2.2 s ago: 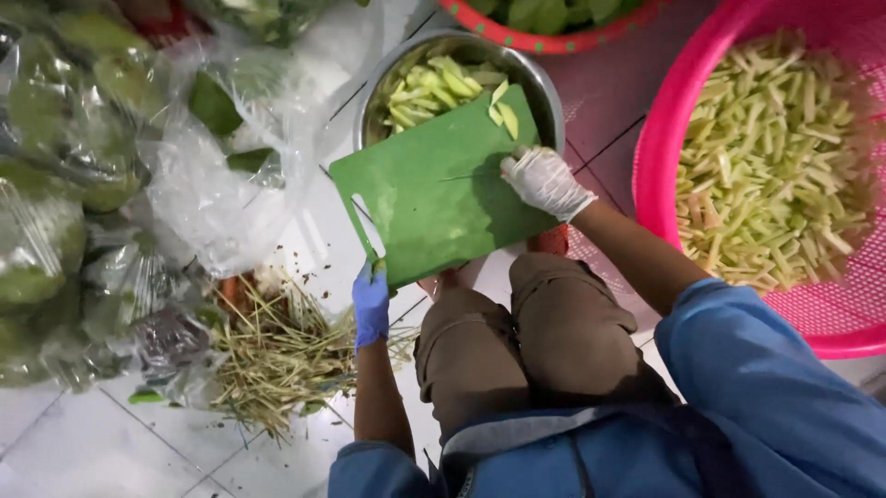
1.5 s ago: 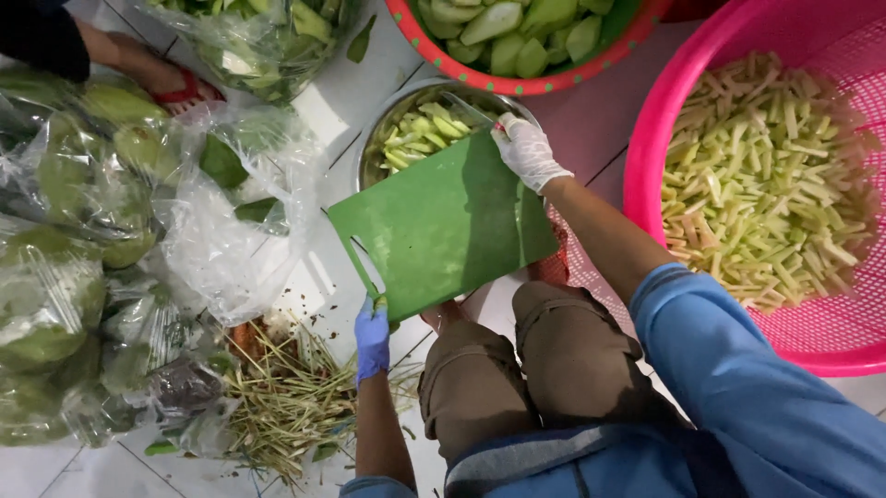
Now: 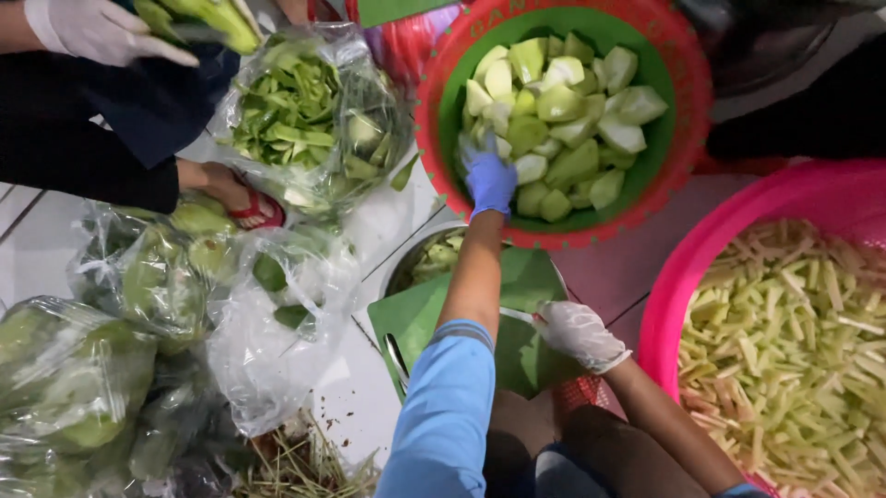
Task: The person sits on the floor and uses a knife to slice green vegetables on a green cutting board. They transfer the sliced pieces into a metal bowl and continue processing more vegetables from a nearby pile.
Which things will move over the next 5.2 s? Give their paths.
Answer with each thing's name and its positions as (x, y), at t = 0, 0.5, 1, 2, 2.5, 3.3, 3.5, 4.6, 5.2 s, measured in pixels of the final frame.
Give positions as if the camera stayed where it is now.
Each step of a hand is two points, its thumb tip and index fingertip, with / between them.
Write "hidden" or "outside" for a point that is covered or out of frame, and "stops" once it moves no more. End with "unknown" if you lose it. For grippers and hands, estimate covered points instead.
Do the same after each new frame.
pink-handled knife: (527, 318) (524, 316) (523, 319) (523, 316) (519, 336) (539, 361) (531, 343) (493, 340) (494, 342)
peeled pale green vegetable wedge: hidden hidden (502, 138) (400, 318) (419, 335) (434, 330) (434, 330) (463, 316) (457, 329)
left hand: (513, 153)/(479, 140) (511, 155)/(495, 117) (528, 156)/(500, 117) (420, 325)/(393, 300) (442, 348)/(423, 319) (437, 327)/(414, 309) (426, 329)/(413, 314) (462, 327)/(455, 301) (459, 344)/(442, 328)
right hand: (534, 319)/(539, 314) (530, 325)/(535, 313) (528, 325)/(536, 316) (534, 323)/(542, 320) (533, 347)/(541, 340) (547, 372)/(555, 365) (535, 365)/(540, 345) (495, 360)/(499, 346) (513, 372)/(517, 359)

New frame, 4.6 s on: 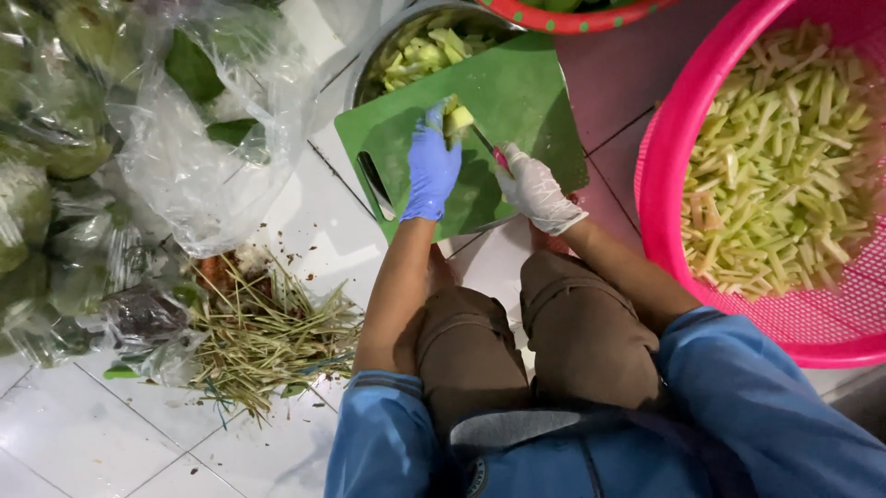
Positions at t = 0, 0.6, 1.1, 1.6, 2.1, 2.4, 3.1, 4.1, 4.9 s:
peeled pale green vegetable wedge: (457, 119) (450, 134) (453, 137) (457, 137) (458, 137) (458, 135) (458, 134) (464, 131) (462, 125)
left hand: (454, 135)/(449, 99) (452, 152)/(432, 134) (455, 146)/(439, 136) (457, 145)/(437, 122) (456, 144)/(435, 126) (456, 145)/(435, 123) (452, 144)/(436, 127) (456, 145)/(448, 139) (450, 145)/(441, 139)
right hand: (492, 169)/(495, 156) (509, 184)/(514, 171) (498, 177)/(507, 168) (485, 172)/(517, 187) (495, 157)/(517, 190) (496, 161)/(493, 174) (514, 189)/(518, 188) (482, 159)/(493, 174) (494, 185)/(506, 174)

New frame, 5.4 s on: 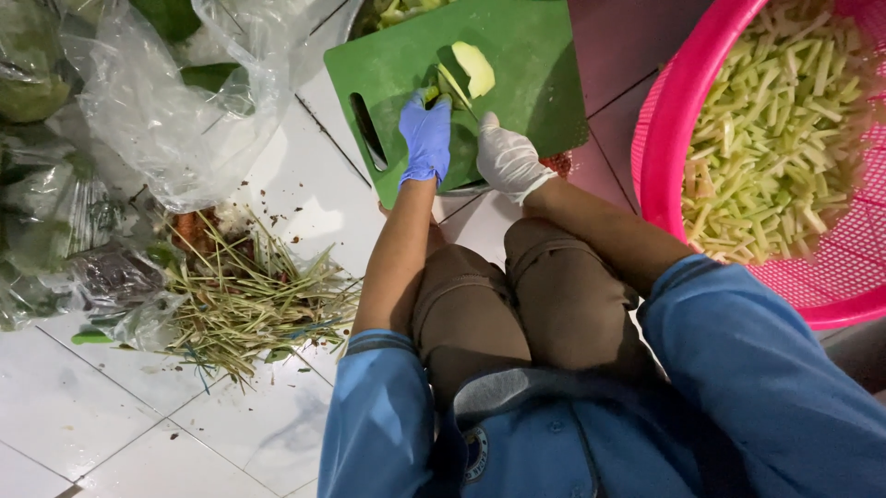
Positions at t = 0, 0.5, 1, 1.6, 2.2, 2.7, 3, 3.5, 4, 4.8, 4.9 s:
pink-handled knife: (469, 108) (471, 108) (467, 111) (462, 119) (458, 112) (479, 130) (461, 118) (455, 117) (486, 136) (511, 115) (510, 116)
left hand: (444, 99)/(441, 87) (451, 95)/(441, 90) (438, 106)/(430, 102) (433, 109)/(429, 112) (424, 111)/(427, 117) (433, 112)/(432, 121) (432, 113)/(431, 118) (428, 113)/(432, 117) (432, 114)/(433, 117) (472, 83)/(440, 54) (462, 87)/(435, 54)
right hand: (490, 113)/(512, 147) (479, 139)/(487, 132) (481, 145)/(490, 126) (483, 147)/(485, 132) (488, 143)/(487, 127) (495, 159)/(501, 154) (496, 153)/(498, 139) (471, 126)/(483, 141) (503, 159)/(513, 168) (524, 143)/(530, 141) (522, 145)/(529, 143)

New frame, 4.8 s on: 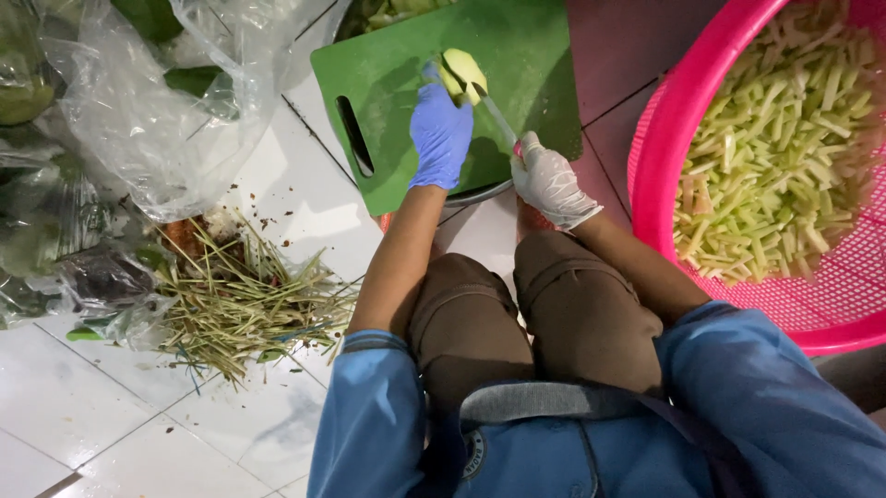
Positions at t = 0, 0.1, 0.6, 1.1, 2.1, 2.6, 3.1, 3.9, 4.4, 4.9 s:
pink-handled knife: (504, 127) (503, 129) (469, 128) (459, 128) (446, 118) (509, 111) (502, 92) (495, 99) (491, 93) (491, 89)
peeled pale green vegetable wedge: (461, 76) (461, 78) (437, 94) (445, 93) (444, 89) (446, 85) (462, 67) stops
left hand: (464, 94)/(431, 63) (454, 98)/(426, 63) (413, 119)/(396, 103) (421, 116)/(411, 113) (423, 109)/(415, 107) (420, 103)/(408, 93) (479, 89)/(443, 41) (488, 97)/(445, 36) (457, 70)/(451, 67) (456, 70)/(453, 68)
right hand: (517, 157)/(524, 154) (515, 159)/(523, 157) (478, 149)/(490, 159) (481, 160)/(493, 151) (472, 134)/(479, 146) (514, 176)/(527, 149) (547, 161)/(534, 141) (515, 143)/(518, 141) (508, 122)/(515, 123) (512, 113)/(515, 105)

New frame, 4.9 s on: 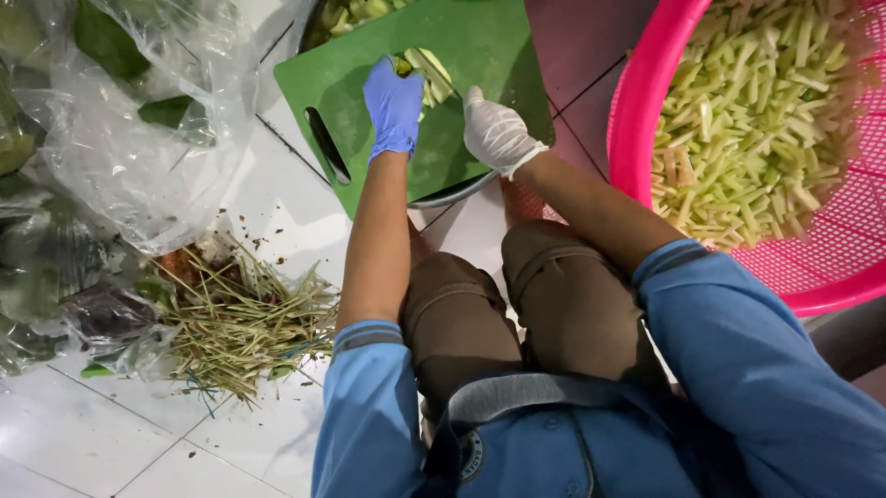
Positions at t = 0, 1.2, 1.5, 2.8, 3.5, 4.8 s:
pink-handled knife: (454, 91) (464, 106) (450, 97) (449, 94) (464, 110) (440, 125)
peeled pale green vegetable wedge: (426, 76) (427, 85) (428, 86) (430, 83) (431, 85) (415, 105)
left hand: (415, 78)/(412, 76) (416, 80)/(409, 82) (412, 84)/(406, 80) (413, 80)/(412, 83) (399, 86)/(399, 65) (424, 226)/(438, 180)
right hand: (478, 113)/(481, 104) (499, 146)/(490, 137) (506, 155)/(507, 132) (480, 128)/(473, 111) (471, 131)/(478, 132) (444, 143)/(449, 137)

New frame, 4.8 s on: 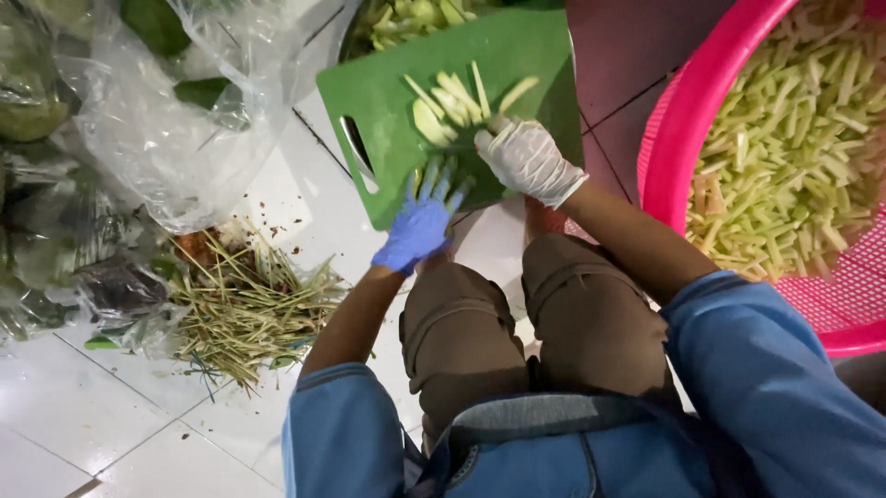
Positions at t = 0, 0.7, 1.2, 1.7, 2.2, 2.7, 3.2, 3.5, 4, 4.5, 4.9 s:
green cutting board: (450, 113) (450, 140) (455, 145) (462, 135) (462, 135) (462, 135) (462, 135) (462, 135) (444, 143) (450, 118) (450, 118)
pink-handled knife: (478, 127) (473, 71) (512, 34) outside outside outside outside outside (561, 131) (510, 99) (496, 116)
peeled pale green vegetable wedge: (453, 105) (420, 13) stops
rounded peeled green vegetable chunk: hidden hidden hidden hidden hidden hidden outside outside (338, 187) (448, 103) (451, 92)
left hand: (449, 226)/(468, 182) (439, 232)/(464, 203) (456, 181)/(458, 161) outside outside outside outside outside (340, 182)/(323, 178) (463, 111)/(422, 77) (454, 105)/(430, 76)
right hand: (480, 146)/(485, 140) (488, 79)/(490, 69) (529, 43)/(535, 37) outside outside outside outside (648, 25)/(649, 20) (565, 148)/(568, 147) (515, 124)/(519, 115) (505, 145)/(514, 132)

